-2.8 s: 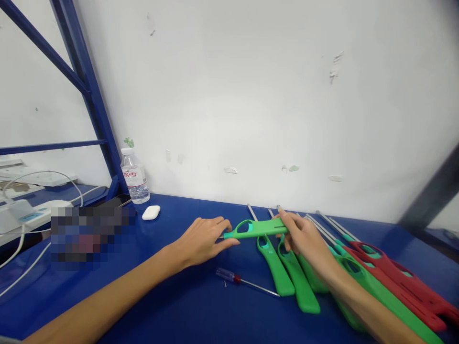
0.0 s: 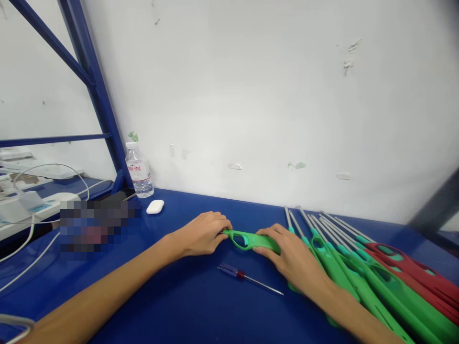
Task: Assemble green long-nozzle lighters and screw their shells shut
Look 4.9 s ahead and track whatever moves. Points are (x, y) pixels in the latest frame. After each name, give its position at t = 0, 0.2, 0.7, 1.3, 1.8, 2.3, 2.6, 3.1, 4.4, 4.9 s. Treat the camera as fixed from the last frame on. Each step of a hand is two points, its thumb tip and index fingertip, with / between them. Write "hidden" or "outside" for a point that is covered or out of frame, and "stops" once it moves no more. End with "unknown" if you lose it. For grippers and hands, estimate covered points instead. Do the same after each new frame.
green lighter shell cover: (257, 240) (257, 240) (260, 223) (262, 229) stops
teal plastic trigger: (245, 241) (245, 238) (240, 240) (236, 237) (235, 240) (229, 257) stops
clear lighter fuel tank: hidden hidden (257, 241) (259, 244) (254, 243) (254, 241) (255, 238) (254, 234) (256, 239) (256, 267)
left hand: (230, 240)/(233, 230) (230, 238)/(232, 228) (226, 236)/(228, 226) (232, 239)/(234, 229) (232, 238)/(233, 227) (234, 240)/(236, 230) (237, 239)/(241, 229) (240, 243)/(242, 233) (243, 247)/(240, 245) (238, 257)/(233, 262)
right hand: (257, 245)/(255, 238) (257, 246)/(256, 239) (261, 232)/(262, 226) (269, 232)/(264, 229) (261, 245)/(254, 243) (261, 243)/(255, 242) (261, 241)/(254, 237) (265, 238)/(253, 232) (268, 238)/(254, 237) (259, 262)/(253, 267)

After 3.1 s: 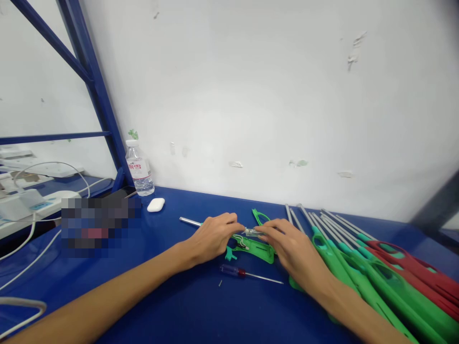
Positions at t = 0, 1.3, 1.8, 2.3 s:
clear lighter fuel tank: (255, 232) (257, 237) (257, 264) (258, 269)
left hand: (240, 241)/(242, 231) (244, 244)/(241, 242) (239, 255)/(234, 259) (226, 236)/(229, 225)
right hand: (266, 236)/(254, 230) (269, 236)/(255, 235) (260, 260)/(254, 265) (258, 254)/(254, 251)

